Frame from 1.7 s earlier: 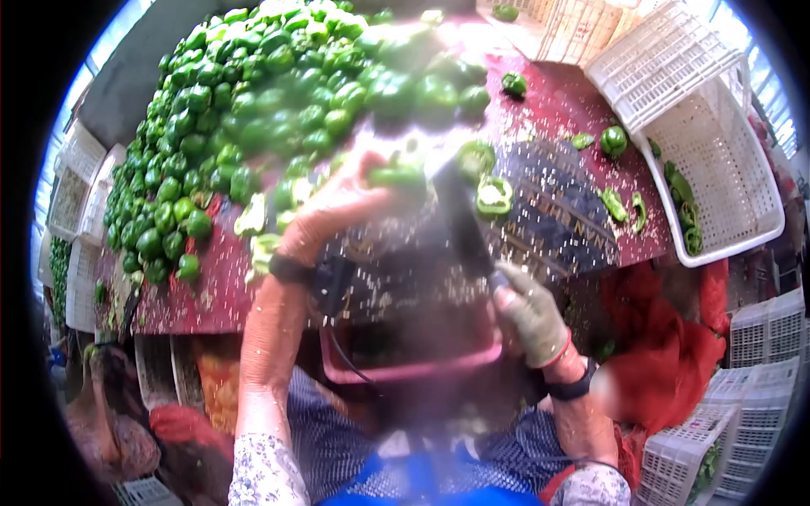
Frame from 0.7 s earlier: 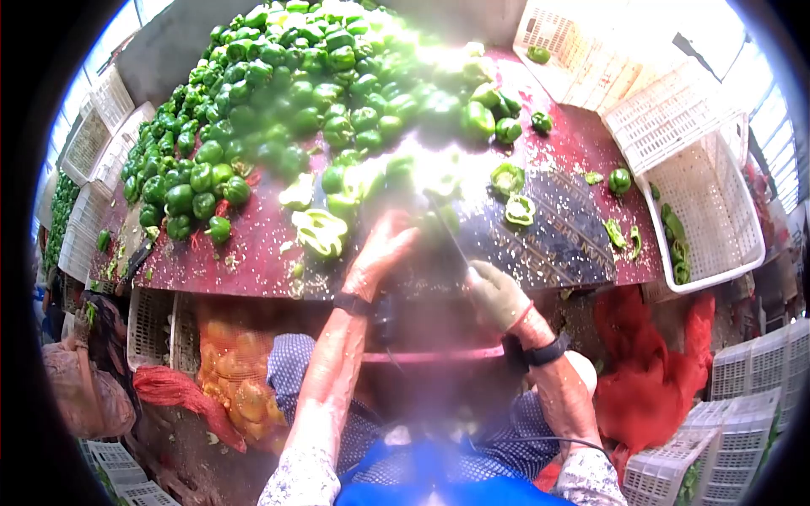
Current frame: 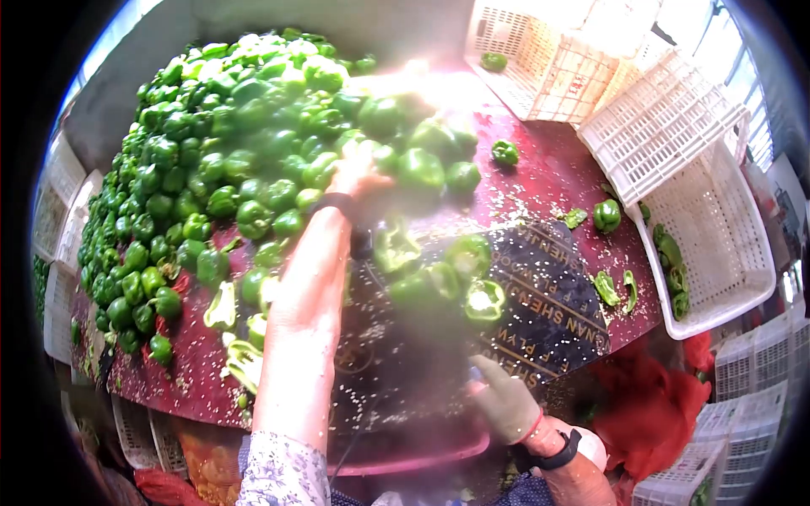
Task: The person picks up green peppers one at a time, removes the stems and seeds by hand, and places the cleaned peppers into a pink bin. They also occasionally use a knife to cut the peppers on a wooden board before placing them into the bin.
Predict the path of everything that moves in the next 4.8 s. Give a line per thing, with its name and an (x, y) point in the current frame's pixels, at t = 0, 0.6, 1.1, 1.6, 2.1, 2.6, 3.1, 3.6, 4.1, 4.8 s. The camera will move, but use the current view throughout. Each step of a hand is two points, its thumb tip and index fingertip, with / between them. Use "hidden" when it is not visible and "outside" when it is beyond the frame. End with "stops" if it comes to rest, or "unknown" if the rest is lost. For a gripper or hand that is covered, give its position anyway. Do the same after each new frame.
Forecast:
cleaver with wooden handle: (452, 331) (467, 333) (399, 451) (349, 431) (386, 392) (404, 387) (422, 381) (441, 374) (460, 468) (528, 269)
green bell pepper: (385, 149) (392, 165) (329, 397) (327, 383) (346, 339) (403, 348) (403, 348) (403, 348) (403, 348) hidden
large green bell pepper: (420, 171) (420, 171) (420, 171) (420, 171) (420, 171) (435, 175) (427, 167) (382, 351) (391, 369) (402, 338)
left hand: (388, 177)/(368, 140) (372, 189)/(369, 148) (323, 421)/(291, 378) (317, 420)/(292, 380) (323, 370)/(304, 332) (431, 171)/(410, 152) (416, 167)/(415, 152) (377, 396)/(346, 333) (369, 408)/(349, 374) (374, 281)/(370, 248)
right hand: (467, 389)/(467, 357) (482, 408)/(483, 370) (432, 489)/(417, 461) (376, 473)/(371, 444) (409, 447)/(405, 413) (433, 432)/(430, 408) (441, 423)/(434, 405) (465, 434)/(463, 404) outside/(456, 489) (550, 334)/(541, 305)

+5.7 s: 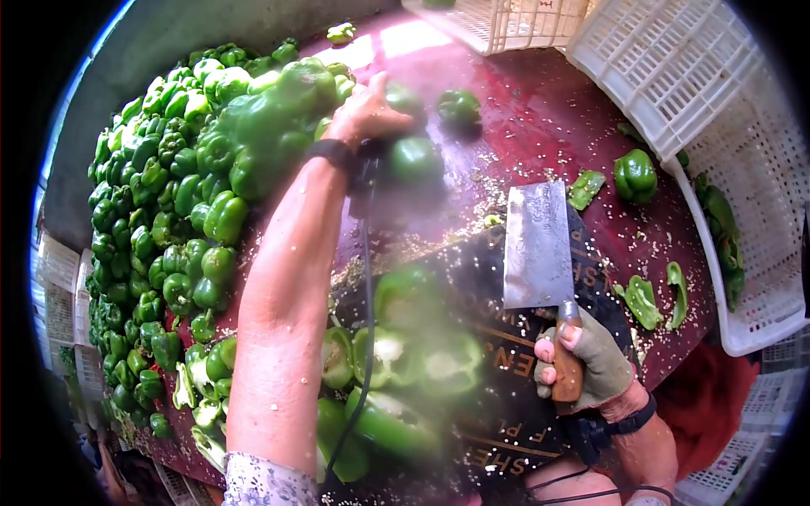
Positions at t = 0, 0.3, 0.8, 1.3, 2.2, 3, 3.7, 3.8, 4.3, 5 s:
cleaver with wooden handle: (539, 257) (540, 258) (410, 490) outside outside outside (263, 504) outside (513, 344) (526, 362)
green bell pepper: (397, 104) (353, 153) hidden outside outside outside outside outside outside outside
left hand: (408, 122)/(384, 77) (366, 221)/(342, 74) outside outside outside outside/(231, 504) outside/(233, 504) outside/(235, 500) (231, 495)/(219, 468) (212, 501)/(198, 479)
right hand: (566, 330)/(548, 314) (566, 329)/(559, 325) outside outside outside outside outside outside (478, 457)/(498, 434) outside

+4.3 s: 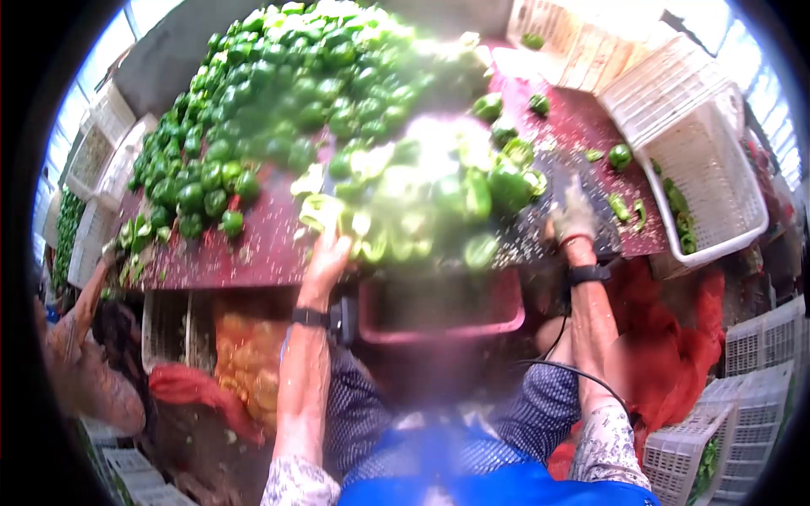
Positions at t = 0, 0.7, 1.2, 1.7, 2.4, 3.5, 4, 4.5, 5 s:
green bell pepper: (367, 238) (361, 206) (410, 200) (411, 216) (398, 215) (434, 213) (668, 336) hidden hidden
left hand: (348, 238)/(350, 215) (345, 221)/(346, 199) (395, 221)/(396, 195) (404, 229)/(396, 189) (376, 205)/(385, 180) (335, 200)/(388, 187) (402, 227)/(420, 211) (379, 219)/(393, 209) (386, 229)/(384, 210)
right hand: (551, 205)/(559, 199) (398, 223)/(400, 212) (405, 216)/(398, 201) (401, 251)/(404, 239) (389, 302)/(387, 295) (464, 214)/(444, 209) (691, 342)/(682, 333) (727, 272)/(718, 254) (429, 224)/(433, 210)

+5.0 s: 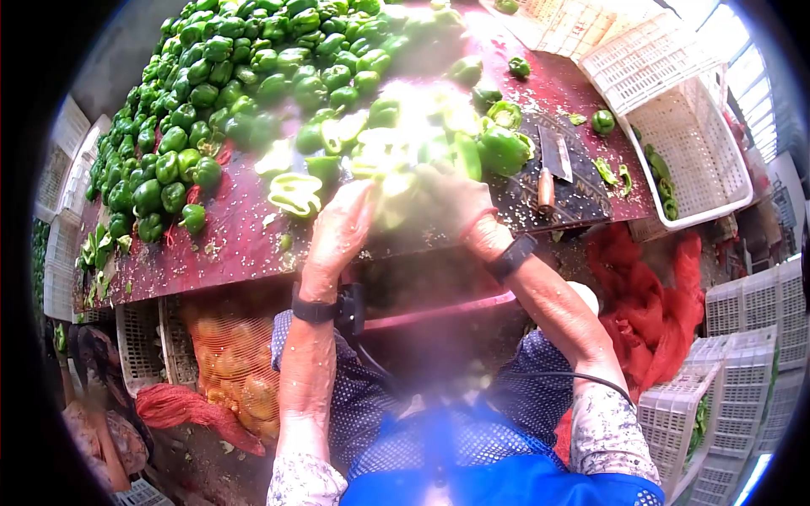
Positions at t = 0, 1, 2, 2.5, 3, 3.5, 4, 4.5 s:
green bell pepper: (399, 196) (399, 177) (410, 194) (424, 199) (404, 225) hidden hidden hidden
left hand: (372, 205)/(369, 183) (386, 207)/(375, 151) (405, 206)/(397, 177) (414, 198)/(411, 181) (413, 238)/(408, 215) (273, 212)/(281, 195) (244, 229)/(239, 219) (264, 207)/(266, 197)
right hand: (422, 196)/(425, 180) (415, 188)/(403, 174) (401, 216)/(393, 193) (404, 211)/(410, 194) (410, 245)/(413, 234) (421, 306)/(434, 290) (388, 261)/(393, 250) (391, 259)/(392, 246)

